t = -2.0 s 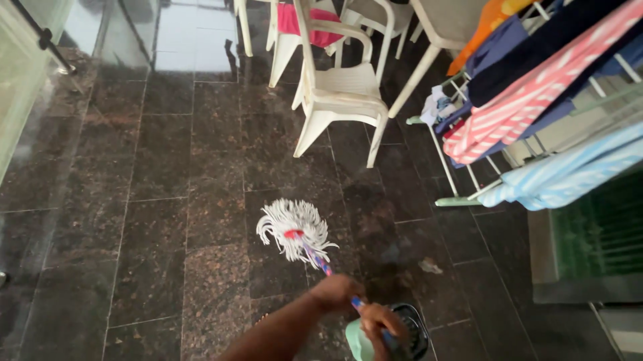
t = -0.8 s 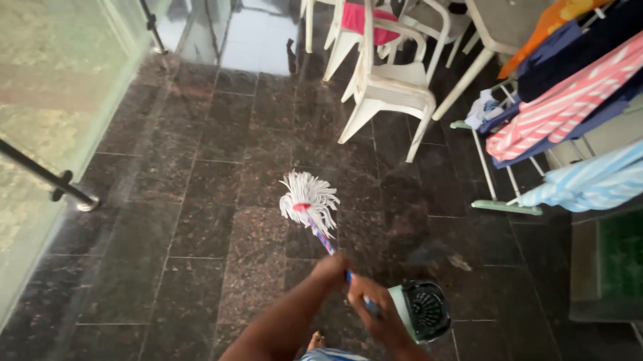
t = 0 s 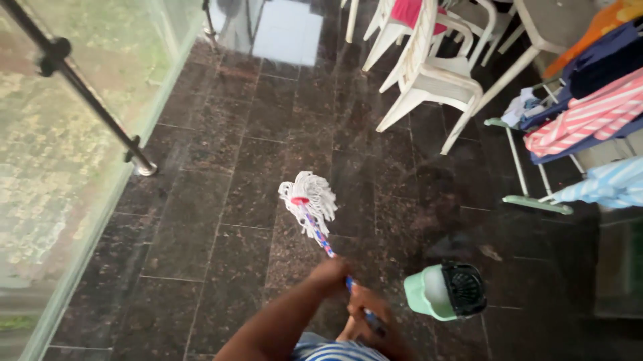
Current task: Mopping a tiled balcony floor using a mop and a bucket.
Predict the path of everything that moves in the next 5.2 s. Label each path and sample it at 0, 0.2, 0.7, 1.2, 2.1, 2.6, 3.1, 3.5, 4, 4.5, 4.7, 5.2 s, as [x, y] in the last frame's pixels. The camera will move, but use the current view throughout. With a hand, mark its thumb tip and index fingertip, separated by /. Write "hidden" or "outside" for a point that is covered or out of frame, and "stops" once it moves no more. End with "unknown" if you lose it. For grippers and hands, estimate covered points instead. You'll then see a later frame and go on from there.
white string mop with patterned handle: [310, 218] [304, 257] [277, 246] [279, 285] [265, 308] [223, 287] [167, 276] [107, 229] [39, 292] [37, 280] [42, 318] [159, 337]
left hand: [354, 283]/[353, 276] [363, 312]/[359, 305] [343, 276]/[344, 269] [348, 324]/[346, 313] [340, 331]/[330, 330] [299, 294]/[295, 291] [260, 305]/[252, 306] [203, 259]/[201, 254] [171, 293]/[166, 294] [161, 279]/[157, 277] [178, 311]/[172, 315] [266, 349]/[264, 338]
right hand: [361, 306]/[363, 299] [376, 330]/[377, 321] [348, 292]/[346, 293] [351, 352]/[360, 351] outside [294, 328]/[304, 332] [259, 327]/[268, 332] [173, 266]/[170, 268] [118, 327]/[129, 327] [103, 299]/[112, 305] [129, 356]/[137, 356] outside

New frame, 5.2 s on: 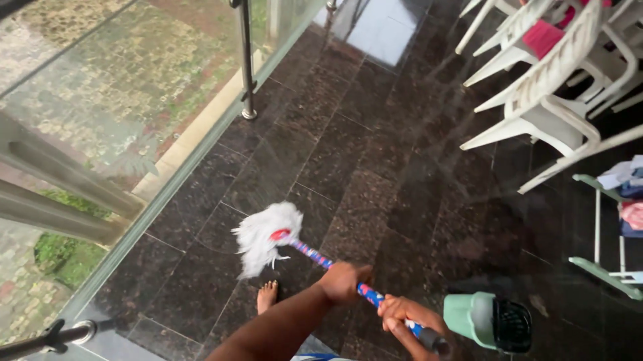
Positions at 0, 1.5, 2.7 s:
white string mop with patterned handle: [295, 243] [243, 243] [118, 264]
left hand: [367, 291]/[366, 281] [307, 288]/[308, 282] [224, 281]/[224, 271]
right hand: [389, 323]/[390, 331] [328, 318]/[331, 325] [216, 284]/[225, 294]

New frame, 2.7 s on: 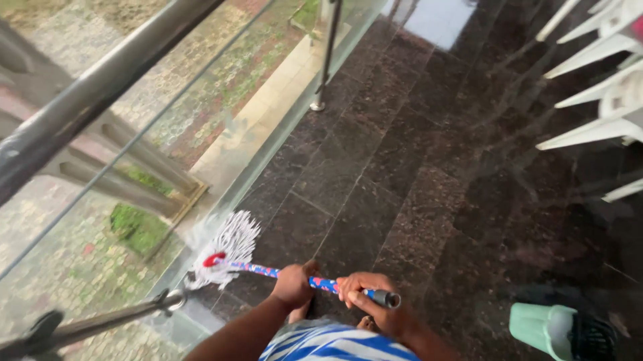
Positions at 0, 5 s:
white string mop with patterned handle: [236, 265] [481, 283]
left hand: [317, 283]/[316, 274] [444, 303]/[447, 312]
right hand: [351, 297]/[356, 307] [478, 349]/[485, 360]

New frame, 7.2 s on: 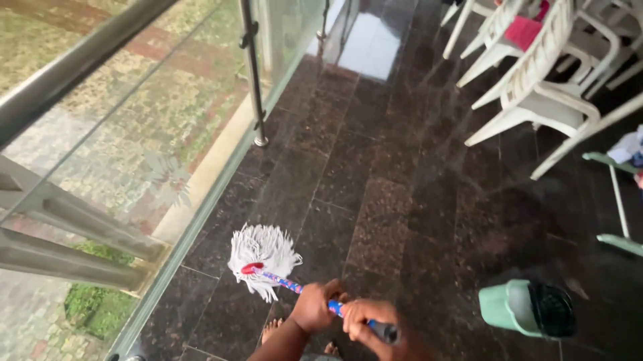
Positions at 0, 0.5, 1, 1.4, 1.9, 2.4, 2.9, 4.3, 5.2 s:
white string mop with patterned handle: [269, 276] [251, 238] [324, 213] [365, 251] [387, 226] [390, 290] [385, 238] [304, 235] [245, 272]
left hand: [345, 294]/[335, 292] [313, 267]/[309, 263] [346, 260]/[346, 247] [406, 323]/[402, 317] [398, 285]/[404, 269] [447, 355]/[451, 341] [418, 306]/[415, 299] [358, 267]/[359, 257] [315, 271]/[308, 267]
right hand: [353, 326]/[359, 327] [317, 291]/[324, 291] [338, 276]/[341, 273] [400, 324]/[405, 318] [396, 287]/[400, 288] outside [430, 324]/[431, 320] [379, 274]/[382, 282] [319, 291]/[325, 295]

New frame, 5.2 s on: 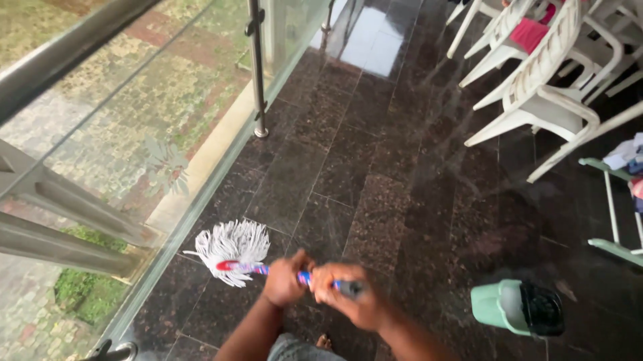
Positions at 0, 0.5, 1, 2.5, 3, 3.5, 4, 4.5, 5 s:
white string mop with patterned handle: [246, 268] [282, 217] [396, 265] [323, 241] [314, 246] [286, 216] [261, 271] [228, 225] [206, 260]
left hand: [316, 269]/[308, 264] [347, 270]/[348, 263] [443, 342]/[447, 330] [376, 294]/[375, 287] [371, 303]/[372, 298] [344, 256]/[344, 248] [345, 284]/[345, 278] [289, 251]/[290, 249] [290, 263]/[286, 259]
right hand: [321, 291]/[327, 296] [359, 299]/[360, 301] [462, 355]/[459, 356] [405, 322]/[403, 324] [403, 330]/[407, 336] [376, 264]/[373, 273] [386, 291]/[388, 302] [308, 269]/[310, 272] [310, 278]/[312, 284]

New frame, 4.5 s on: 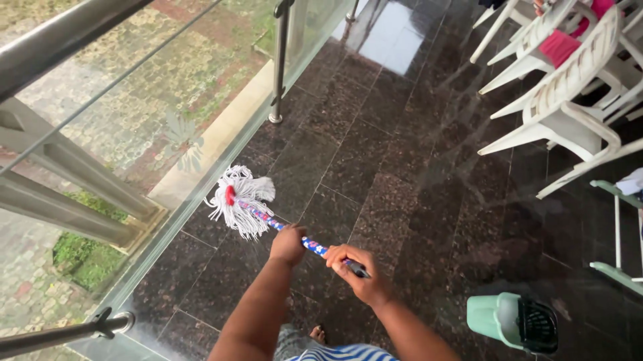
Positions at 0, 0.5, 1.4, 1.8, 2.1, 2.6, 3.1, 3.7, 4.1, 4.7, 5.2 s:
white string mop with patterned handle: [252, 210] [229, 243] [262, 274] [357, 232] [367, 268] [382, 248] [385, 279] [392, 211] [396, 268] [393, 205] [383, 249]
left hand: [305, 242]/[305, 240] [306, 255]/[303, 250] [342, 272]/[345, 264] [399, 267]/[399, 260] [417, 311]/[423, 305] [415, 299]/[415, 292] [436, 329]/[429, 320] [410, 266]/[412, 256] [427, 326]/[421, 318] [414, 239]/[413, 228] [410, 333]/[412, 321]
right hand: [335, 265]/[336, 268] [340, 274]/[342, 280] [395, 269]/[393, 279] [430, 281]/[430, 289] [477, 326]/[472, 336] [460, 324]/[458, 327] [483, 340]/[482, 354] [434, 276]/[434, 279] [435, 343]/[442, 346] [413, 226]/[418, 232] [394, 343]/[405, 349]

